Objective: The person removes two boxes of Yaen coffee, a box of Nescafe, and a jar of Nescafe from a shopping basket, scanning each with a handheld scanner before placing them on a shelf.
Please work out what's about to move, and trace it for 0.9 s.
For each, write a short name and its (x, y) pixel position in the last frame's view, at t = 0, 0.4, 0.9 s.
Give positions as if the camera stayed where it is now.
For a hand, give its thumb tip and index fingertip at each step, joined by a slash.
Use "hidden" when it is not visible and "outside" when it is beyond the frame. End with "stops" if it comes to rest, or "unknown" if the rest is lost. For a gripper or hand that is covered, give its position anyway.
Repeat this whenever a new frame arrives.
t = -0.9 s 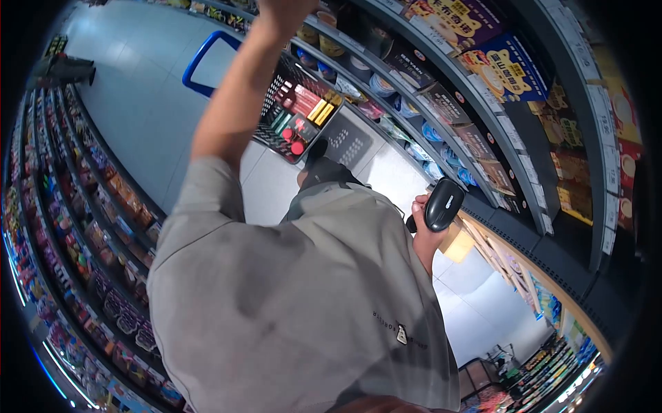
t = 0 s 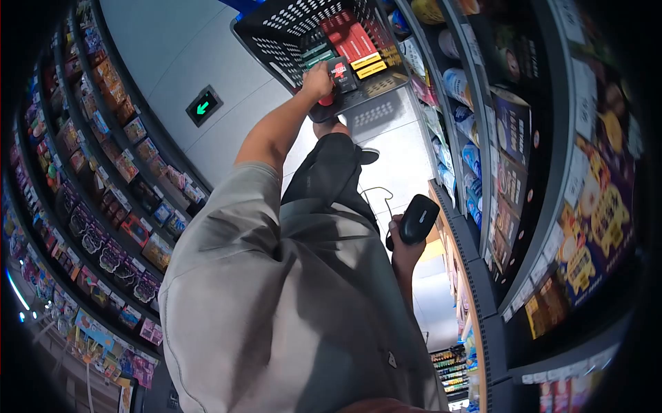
black handheld barcode scanner: (417, 220) (403, 190) (398, 171)
left hand: (331, 77)/(325, 62) (340, 65)/(333, 51) (338, 69)/(334, 61)
right hand: (391, 223)/(400, 217) (377, 195)/(384, 192) (372, 180)/(379, 176)

